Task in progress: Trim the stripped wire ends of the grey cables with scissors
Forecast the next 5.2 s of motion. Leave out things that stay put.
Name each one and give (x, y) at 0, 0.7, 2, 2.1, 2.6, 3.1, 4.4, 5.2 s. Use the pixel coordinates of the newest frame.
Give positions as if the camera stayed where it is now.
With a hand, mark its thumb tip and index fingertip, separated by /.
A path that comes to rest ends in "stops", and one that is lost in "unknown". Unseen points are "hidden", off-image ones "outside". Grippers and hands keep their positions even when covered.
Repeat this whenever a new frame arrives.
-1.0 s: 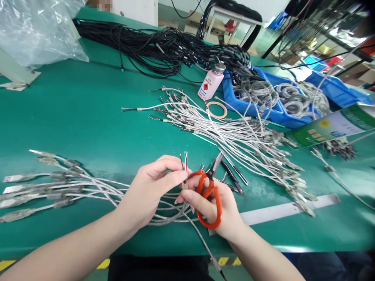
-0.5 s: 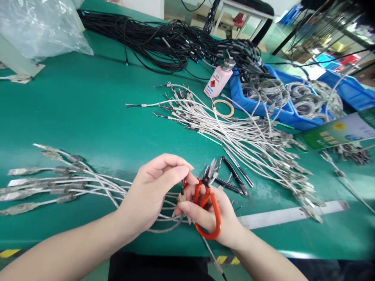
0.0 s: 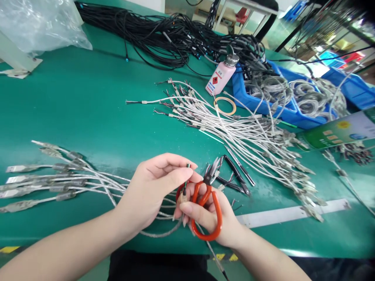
red-handled scissors: (206, 194) (216, 191) stops
grey cable with stripped wire ends: (112, 200) (114, 197) (116, 200) (116, 201) (116, 200) (119, 200) (124, 196) (122, 198)
left hand: (192, 169)/(194, 169) (200, 179)/(196, 187) (196, 178)/(192, 185) (197, 178)/(191, 185) (199, 179)/(199, 183) (200, 179)/(197, 186) (196, 168)/(200, 180) (198, 173)/(197, 177)
right hand: (179, 206)/(184, 210) (190, 195)/(189, 204) (189, 197)/(190, 201) (189, 197)/(189, 201) (193, 195)/(190, 203) (191, 199)/(190, 206) (188, 196)/(199, 201) (190, 196)/(193, 202)

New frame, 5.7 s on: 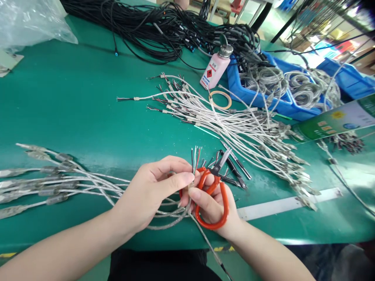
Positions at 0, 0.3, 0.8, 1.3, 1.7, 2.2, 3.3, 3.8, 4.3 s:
left hand: (194, 174)/(192, 185) (193, 172)/(185, 181) (192, 176)/(189, 184) (193, 174)/(190, 184) (191, 174)/(191, 183) (192, 175)/(192, 187) (194, 178)/(191, 190) (192, 176)/(193, 193) (190, 180)/(189, 191)
right hand: (188, 190)/(184, 201) (185, 192)/(183, 188) (184, 195)/(190, 194) (184, 194)/(192, 189) (187, 194)/(192, 192) (189, 195)/(190, 194) (189, 199)/(184, 195) (191, 200)/(188, 210) (192, 204)/(189, 222)

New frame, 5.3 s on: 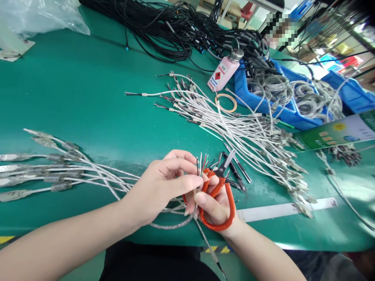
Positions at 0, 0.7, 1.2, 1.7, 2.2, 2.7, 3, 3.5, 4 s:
red-handled scissors: (216, 185) (219, 185) (217, 186) (210, 188) (206, 189) (203, 188) (202, 188) stops
left hand: (204, 179)/(199, 185) (202, 177)/(199, 188) (203, 179)/(198, 184) (199, 174)/(194, 178) (196, 167)/(193, 172) (193, 166)/(191, 169) (193, 164)/(191, 170) stops
right hand: (194, 195)/(184, 202) (196, 198)/(192, 203) (193, 196)/(188, 198) (189, 200)/(188, 196) (186, 197)/(185, 203) (183, 197)/(185, 200) (180, 199)/(181, 204) (179, 200)/(180, 208) (178, 201)/(180, 211)

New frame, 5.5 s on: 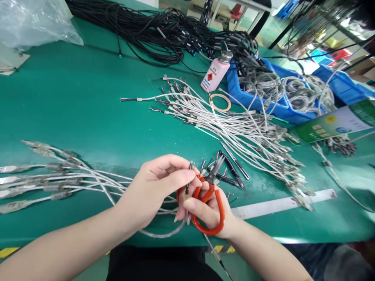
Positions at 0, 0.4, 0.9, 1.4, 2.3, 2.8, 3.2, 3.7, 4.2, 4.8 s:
red-handled scissors: (206, 189) (202, 189) (200, 190) (197, 192) (214, 185) (229, 209) (232, 210) (234, 211) (235, 215) (232, 216)
left hand: (195, 170)/(194, 177) (193, 168)/(192, 174) (192, 168)/(188, 174) (193, 168)/(187, 173) (194, 171)/(189, 176) (196, 183)/(193, 187) (197, 187)/(193, 190) (198, 192)/(194, 197) stops
right hand: (181, 204)/(186, 209) (179, 206)/(184, 211) (176, 208)/(183, 207) (174, 206)/(180, 210) (209, 199)/(196, 189) (213, 223)/(226, 219) (213, 222)/(235, 223) (216, 224)/(233, 224) (224, 233)/(226, 225) (217, 224)/(232, 233)

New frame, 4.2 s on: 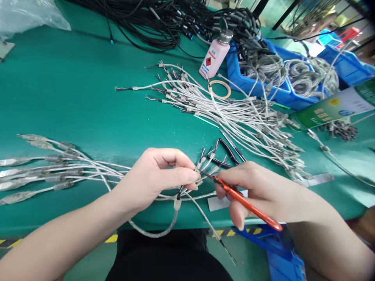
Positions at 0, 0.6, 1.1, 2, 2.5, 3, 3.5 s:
red-handled scissors: (234, 194) (231, 195) (231, 196) (225, 174) (263, 174) (259, 178) (259, 178)
left hand: (200, 175)/(195, 178) (198, 174)/(195, 177) (200, 176)/(195, 178) (201, 159)/(201, 161) (199, 171)/(198, 169) (188, 152)/(184, 150) (182, 153)/(185, 156)
right hand: (224, 209)/(226, 205) (217, 202)/(232, 212) (218, 206)/(230, 214) (208, 181)/(206, 185) (258, 176)/(257, 168) (221, 280)/(210, 269) unknown

